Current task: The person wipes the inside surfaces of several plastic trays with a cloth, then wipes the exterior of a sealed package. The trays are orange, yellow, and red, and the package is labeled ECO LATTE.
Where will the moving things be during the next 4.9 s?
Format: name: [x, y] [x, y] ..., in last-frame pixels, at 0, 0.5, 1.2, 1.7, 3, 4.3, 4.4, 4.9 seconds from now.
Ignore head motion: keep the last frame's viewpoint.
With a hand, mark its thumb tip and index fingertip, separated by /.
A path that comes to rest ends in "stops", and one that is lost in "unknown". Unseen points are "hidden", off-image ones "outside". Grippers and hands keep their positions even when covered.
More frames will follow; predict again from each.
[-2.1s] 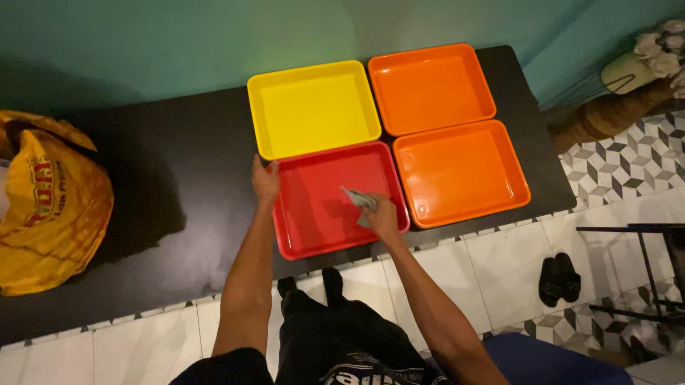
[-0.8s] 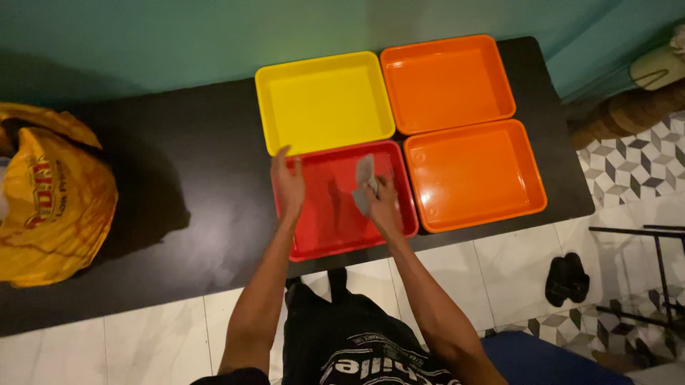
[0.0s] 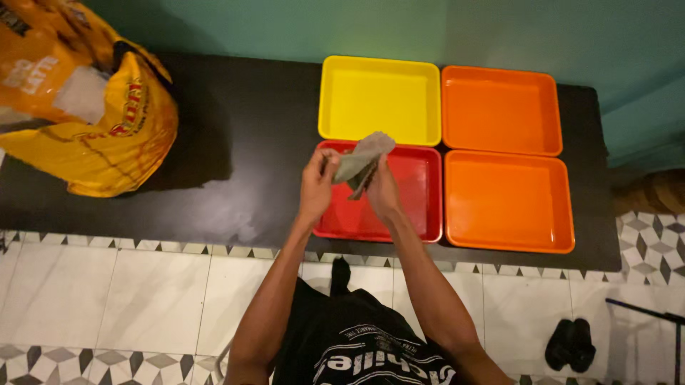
grey cloth: [362, 161] [285, 170] [216, 149] [199, 150] [195, 93] [220, 109] [226, 118] [284, 143]
orange ECO LATTE strawberry pouch: [37, 77] [37, 77] [37, 77] [37, 77] [87, 89] [127, 71] [142, 76] [228, 81]
left hand: [335, 159]/[339, 160] [241, 139]/[243, 129] [203, 154]/[186, 122] [168, 144]/[158, 133] [34, 96]/[25, 96] outside/[18, 63] [22, 49]/[48, 71] [215, 154]/[207, 121]
right hand: [385, 153]/[359, 152] [304, 160]/[304, 150] [240, 160]/[240, 123] [223, 139]/[219, 126] [211, 91]/[201, 87] [188, 143]/[207, 103] [191, 148]/[210, 111] [246, 161]/[270, 130]

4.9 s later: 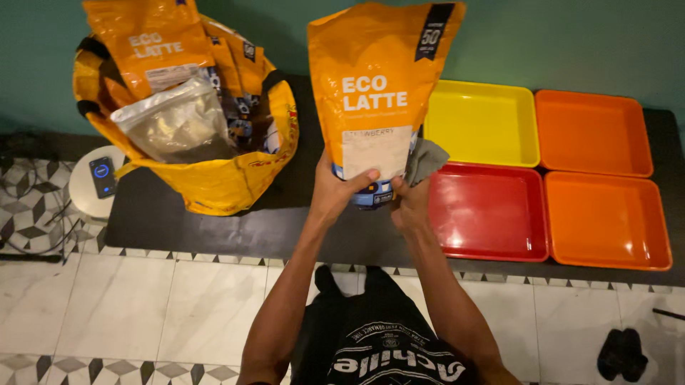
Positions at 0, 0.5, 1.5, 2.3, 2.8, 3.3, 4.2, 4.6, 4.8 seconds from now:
grey cloth: [426, 159] [487, 159] [430, 176] [396, 186] [377, 181] [379, 186] [390, 160] [355, 166] [342, 182]
orange ECO LATTE strawberry pouch: [377, 102] [411, 102] [387, 139] [365, 143] [353, 128] [359, 125] [363, 122] [314, 135] [292, 145]
left hand: [376, 172]/[358, 140] [419, 165]/[400, 141] [404, 192]/[382, 175] [375, 199]/[358, 178] [359, 188]/[342, 166] [361, 188]/[345, 164] [371, 184]/[349, 160] [345, 195]/[316, 178] [329, 200]/[296, 185]
right hand: [393, 178]/[402, 147] [490, 162]/[489, 148] [427, 207]/[429, 165] [389, 205]/[391, 173] [377, 207]/[374, 167] [371, 205]/[380, 172] [385, 187]/[385, 149] [354, 202]/[351, 160] [344, 217]/[333, 173]

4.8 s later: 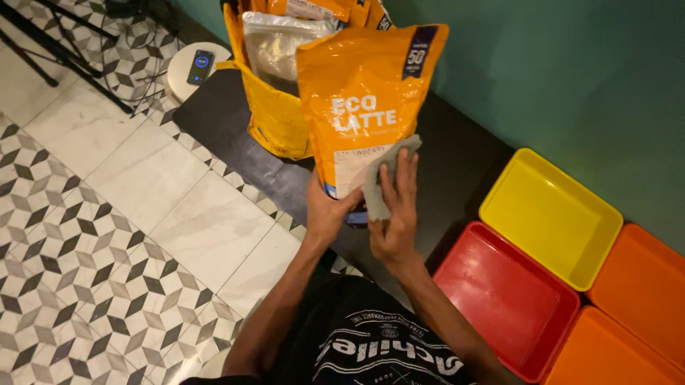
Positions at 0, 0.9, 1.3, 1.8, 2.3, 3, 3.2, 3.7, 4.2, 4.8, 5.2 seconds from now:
grey cloth: [386, 175] [375, 157] [376, 174] [432, 130] [458, 181] [478, 193] [492, 195] [548, 131] [524, 135] [550, 150] [549, 129]
orange ECO LATTE strawberry pouch: [364, 120] [346, 128] [354, 120] [394, 127] [441, 124] [474, 123] [484, 123] [494, 147] [489, 151] [509, 159] [506, 168]
left hand: [365, 186]/[346, 157] [355, 190]/[337, 166] [355, 183]/[341, 160] [388, 188]/[375, 160] [426, 186]/[418, 159] [449, 183]/[446, 160] [459, 186]/[455, 161] [471, 203]/[464, 175] [468, 205]/[461, 177] [482, 209]/[469, 159] [478, 216]/[468, 170]
right hand: [369, 205]/[383, 163] [361, 187]/[370, 147] [362, 203]/[375, 162] [415, 167]/[429, 120] [437, 203]/[463, 170] [454, 213]/[482, 180] [468, 211]/[500, 181] [508, 158]/[555, 112] [489, 175]/[515, 120] [501, 182]/[544, 137] [510, 165]/[552, 114]

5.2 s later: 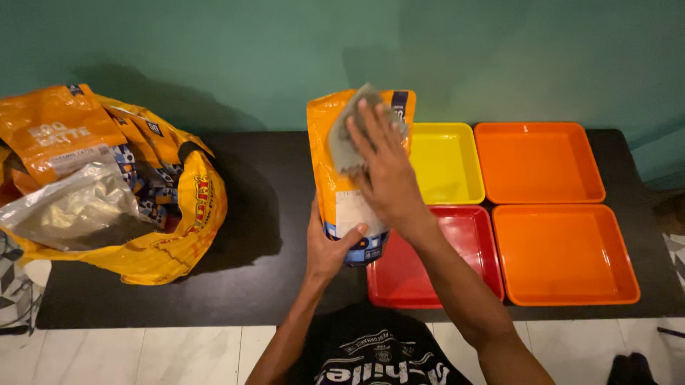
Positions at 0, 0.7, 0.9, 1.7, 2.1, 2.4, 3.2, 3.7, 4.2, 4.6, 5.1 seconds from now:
grey cloth: [359, 128] [351, 126] [371, 123] [379, 148] [375, 140] [348, 189] [357, 202] [363, 178] [371, 181] [368, 177] [348, 234]
orange ECO LATTE strawberry pouch: [359, 171] [356, 172] [346, 167] [346, 171] [356, 180] [325, 170] [303, 159] [318, 161] [323, 164] [327, 161] [288, 151]
left hand: [364, 226]/[334, 189] [365, 226]/[341, 193] [357, 221]/[330, 187] [355, 226]/[331, 193] [360, 237]/[338, 201] [340, 228]/[313, 197] [326, 215]/[295, 190] [335, 220]/[309, 192] [299, 215]/[321, 201] [319, 211]/[323, 193] [290, 202]/[295, 184]
right hand: [355, 171]/[349, 119] [348, 168]/[344, 116] [369, 163]/[369, 115] [382, 189]/[375, 141] [365, 181]/[361, 127] [343, 223]/[336, 189] [357, 224]/[356, 187] [365, 200]/[366, 158] [368, 194]/[373, 157] [369, 198]/[368, 158] [346, 252]/[339, 221]

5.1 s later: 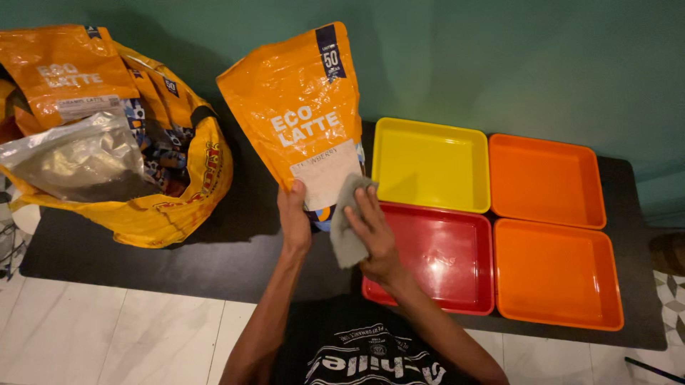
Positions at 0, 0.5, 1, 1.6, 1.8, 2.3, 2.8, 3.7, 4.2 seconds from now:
grey cloth: [352, 219] [367, 180] [356, 167] [348, 160] [355, 127] [346, 159] [341, 143] [333, 170] [332, 166]
orange ECO LATTE strawberry pouch: [303, 128] [322, 138] [345, 146] [370, 160] [376, 170] [367, 164] [359, 165] [346, 153] [342, 148]
left hand: [298, 180]/[304, 163] [313, 187]/[318, 168] [331, 192]/[328, 169] [349, 205]/[349, 182] [354, 211]/[354, 185] [347, 207]/[346, 193] [342, 203]/[344, 193] [323, 197]/[332, 177] [318, 195]/[328, 179]
right hand: [346, 237]/[345, 205] [369, 200]/[375, 159] [360, 197]/[344, 153] [351, 198]/[336, 145] [349, 165]/[344, 108] [349, 200]/[334, 146] [332, 186]/[328, 133] [334, 215]/[318, 163] [337, 214]/[318, 159]

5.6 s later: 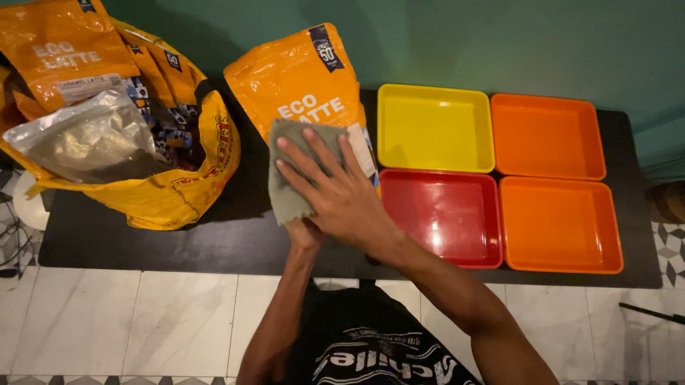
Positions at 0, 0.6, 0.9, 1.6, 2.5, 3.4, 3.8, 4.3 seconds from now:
grey cloth: [302, 169] [330, 209] [326, 155] [336, 188] [362, 178] [376, 129] [337, 144] [311, 162]
orange ECO LATTE strawberry pouch: [306, 117] [290, 112] [296, 118] [280, 125] [292, 111] [331, 109] [314, 102] [321, 101]
left hand: [286, 193]/[294, 168] [266, 178]/[295, 156] [278, 179]/[299, 155] [295, 193]/[292, 169] [310, 177]/[305, 153] [347, 172]/[338, 150] [288, 160]/[308, 138] [266, 159]/[309, 141]
right hand: [308, 219]/[283, 165] [335, 235]/[310, 205] [330, 199]/[310, 147] [332, 215]/[332, 172] [356, 204]/[361, 165] [386, 171]/[373, 109] [340, 188]/[324, 133] [314, 192]/[288, 154]

